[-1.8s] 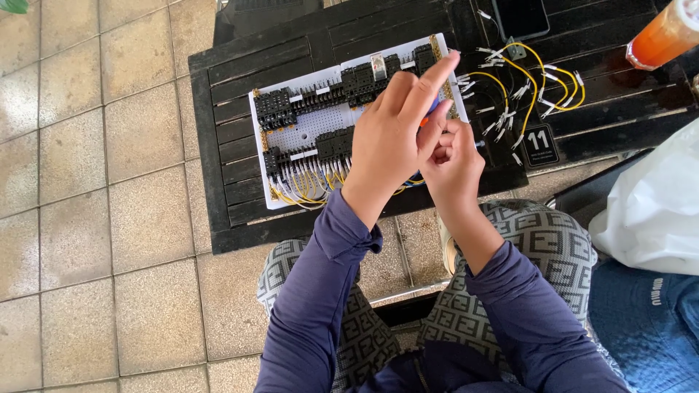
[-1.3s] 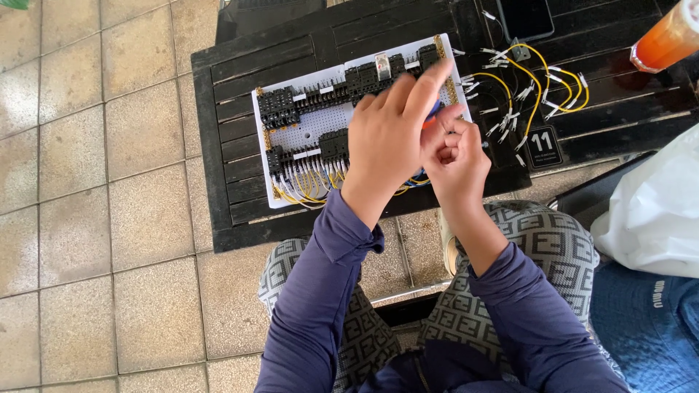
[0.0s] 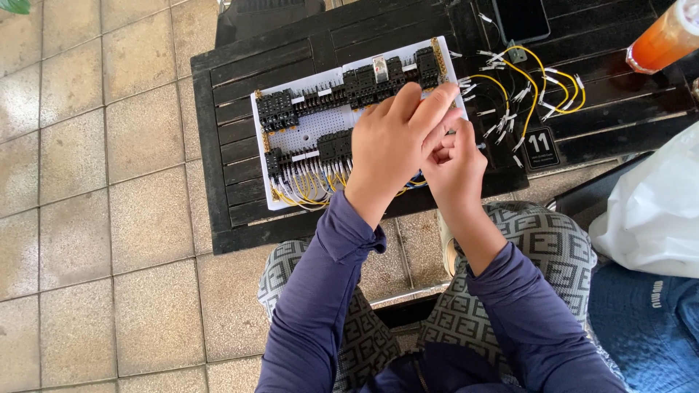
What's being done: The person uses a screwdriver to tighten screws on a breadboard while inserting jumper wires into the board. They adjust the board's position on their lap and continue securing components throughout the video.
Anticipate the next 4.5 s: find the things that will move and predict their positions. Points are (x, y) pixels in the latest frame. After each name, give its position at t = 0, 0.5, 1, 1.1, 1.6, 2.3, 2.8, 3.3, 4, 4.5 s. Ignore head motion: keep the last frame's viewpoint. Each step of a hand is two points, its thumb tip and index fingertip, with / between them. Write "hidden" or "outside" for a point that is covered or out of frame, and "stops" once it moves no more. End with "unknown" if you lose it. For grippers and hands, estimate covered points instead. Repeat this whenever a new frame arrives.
orange and blue screwdriver: (428, 121) (429, 122) (437, 110) (441, 104) (436, 114) (439, 103) (411, 89) (422, 93) (420, 98) (418, 101)
short yellow jumper wire: (500, 85) (500, 85) (500, 85) (500, 85) (500, 85) (500, 85) (505, 91) (511, 96) (448, 155) hidden
left hand: (458, 109)/(449, 91) (455, 106)/(452, 61) (455, 110)/(457, 69) (443, 103)/(454, 62) (450, 116)/(460, 70) (443, 109)/(449, 74) (414, 88)/(415, 51) (433, 93)/(436, 55) (420, 94)/(429, 61) (416, 94)/(427, 62)
right hand: (424, 149)/(443, 126) (433, 135)/(442, 116) (433, 138)/(443, 121) (430, 141)/(440, 119) (429, 136)/(439, 120) (503, 71)/(498, 63) (509, 65)/(499, 71) (491, 95)/(489, 100) (440, 159)/(438, 161) (435, 154)/(430, 163)

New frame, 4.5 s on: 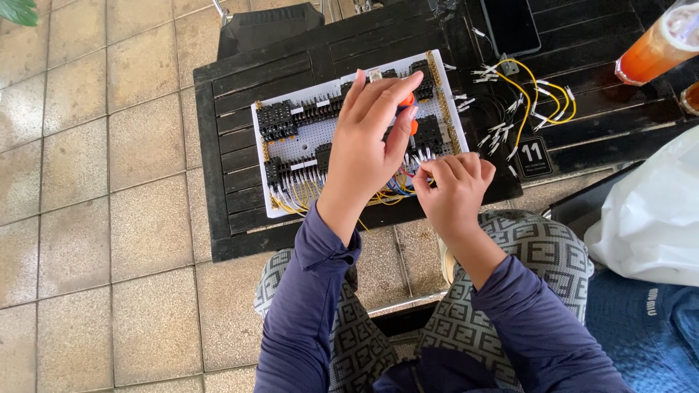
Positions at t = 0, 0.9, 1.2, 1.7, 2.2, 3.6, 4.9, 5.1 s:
orange and blue screwdriver: (410, 114) (415, 121) (417, 123) (411, 130) (422, 127) (429, 122) (427, 116) (427, 117)
left hand: (408, 107)/(417, 77) (444, 121)/(437, 96) (439, 116)/(432, 75) (426, 112)/(431, 82) (445, 118)/(433, 103) (451, 122)/(436, 74) (435, 118)/(436, 87) (428, 118)/(435, 79)

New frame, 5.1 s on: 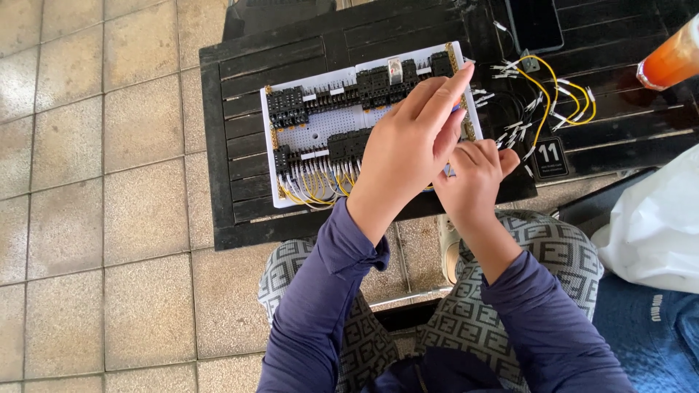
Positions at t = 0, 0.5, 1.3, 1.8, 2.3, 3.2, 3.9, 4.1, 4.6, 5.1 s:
orange and blue screwdriver: (455, 109) (459, 111) (457, 110) (452, 106) (452, 108) (452, 108) (455, 109) (457, 109) (456, 109) (441, 124)
short yellow jumper wire: hidden hidden hidden (540, 118) (476, 166) (461, 173) (451, 169) (452, 168) (456, 163) (460, 158)
left hand: (456, 111)/(469, 69) (459, 112)/(474, 78) (455, 113)/(468, 67) (454, 109)/(464, 63) (453, 112)/(464, 68) (451, 112)/(463, 67) (452, 112)/(465, 71) (455, 111)/(469, 70) (453, 112)/(466, 71) (468, 120)/(469, 74)
right hand: (450, 153)/(450, 166) (445, 152)/(447, 164) (438, 168)/(434, 174) (538, 127)/(539, 134) (451, 168)/(453, 161) (445, 160)/(445, 167) (446, 162)/(456, 182) (446, 165)/(449, 179) (448, 159)/(446, 171) (433, 152)/(459, 170)

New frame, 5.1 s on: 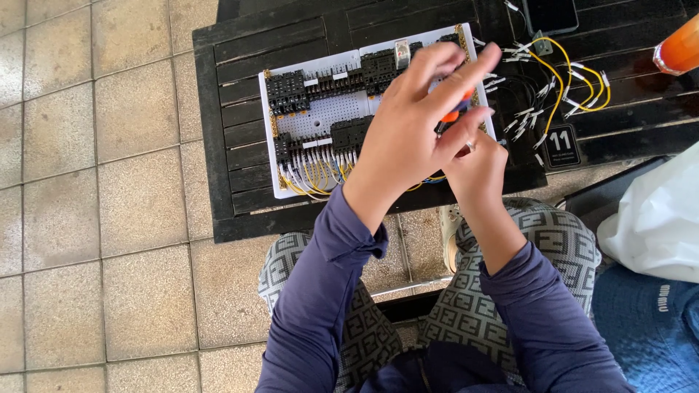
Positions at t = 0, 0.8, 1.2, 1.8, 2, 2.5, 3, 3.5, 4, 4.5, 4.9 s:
orange and blue screwdriver: (455, 110) (479, 101) (479, 102) (479, 102) (476, 105) (468, 100) (468, 108) (471, 113) (469, 98) (463, 87) (472, 92)
short yellow jumper wire: (470, 147) (466, 147) (467, 148) (466, 146) (461, 149) (460, 149) (462, 149) (464, 150) (472, 143) (475, 154) (461, 172)
left hand: (484, 106)/(490, 55) (491, 100)/(503, 73) (491, 106)/(512, 82) (458, 108)/(503, 63) (475, 100)/(500, 74) (451, 103)/(496, 64) (491, 110)/(496, 80) (491, 113)/(506, 81) (461, 104)/(491, 70) (456, 94)/(484, 59) (466, 97)/(492, 64)
right hand: (442, 140)/(469, 160) (444, 140)/(469, 159) (446, 143)/(467, 160) (455, 139)/(475, 161) (445, 143)/(457, 161) (450, 142)/(467, 163) (448, 140)/(461, 159) (446, 143)/(455, 152) (433, 150)/(443, 149) (500, 140)/(503, 124) (475, 150)/(472, 139)

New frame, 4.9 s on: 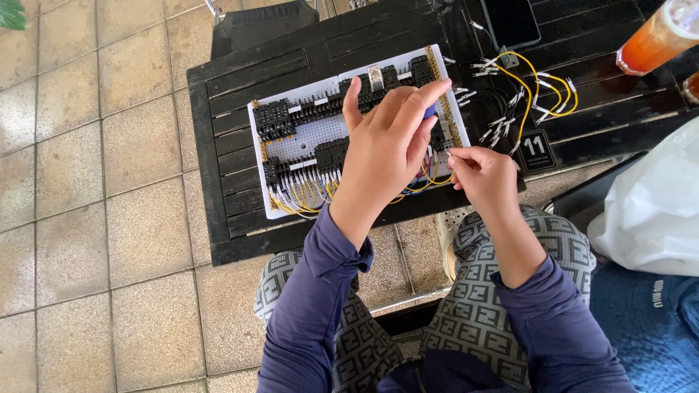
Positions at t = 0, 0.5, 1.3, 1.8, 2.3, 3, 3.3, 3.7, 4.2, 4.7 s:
orange and blue screwdriver: (430, 110) (439, 113) (455, 126) (456, 126) (453, 124) (455, 116) (455, 112) (454, 108) (451, 104) (449, 100)
left hand: (427, 114)/(443, 85) (432, 115)/(453, 88) (454, 122)/(472, 101) (453, 125)/(473, 102) (451, 125)/(471, 100) (461, 116)/(481, 87) (463, 111)/(471, 81) (467, 119)/(484, 92) (447, 123)/(479, 88) (456, 119)/(479, 81)
right hand: (451, 160)/(448, 151) (444, 161)/(441, 167) (444, 159)/(457, 178) (445, 160)/(447, 172) (443, 148)/(448, 142) (443, 147)/(454, 165) (446, 156)/(444, 140) (441, 148)/(451, 162) (443, 150)/(444, 150) (443, 150)/(452, 160)

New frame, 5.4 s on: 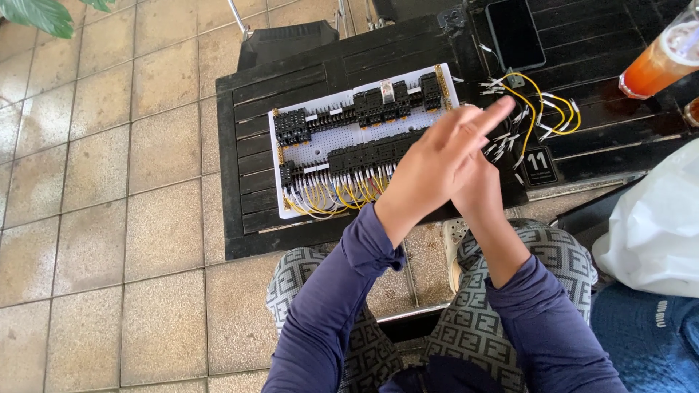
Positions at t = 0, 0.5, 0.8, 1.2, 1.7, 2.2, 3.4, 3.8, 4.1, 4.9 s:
orange and blue screwdriver: (454, 117) (454, 120) (454, 122) (328, 100) (270, 168) (269, 184) (275, 184) stops
white breadboard with black terminal blocks: (372, 141) (372, 141) (372, 141) (375, 142) (368, 140) (364, 135) (361, 140) (359, 140) (356, 138) (370, 141)
long yellow jumper wire: hidden hidden hidden (363, 213) (363, 213) (363, 213) (378, 226) (420, 188) (408, 179) (408, 206)
left hand: (478, 148)/(498, 107) (470, 142)/(493, 111) (467, 141)/(490, 107) (347, 104)/(316, 54) (286, 159)/(269, 157) (286, 177)/(272, 165) (300, 182)/(281, 164) (299, 181)/(281, 160) (303, 182)/(281, 162) (308, 180)/(283, 161)
right hand: (446, 155)/(455, 147) (450, 166)/(457, 173) (453, 170)/(459, 178) (453, 160)/(468, 155) (461, 174)/(469, 163) (464, 158)/(472, 152) (391, 283)/(395, 287) (484, 168)/(486, 180) (460, 127)/(461, 117) (455, 159)/(455, 159)

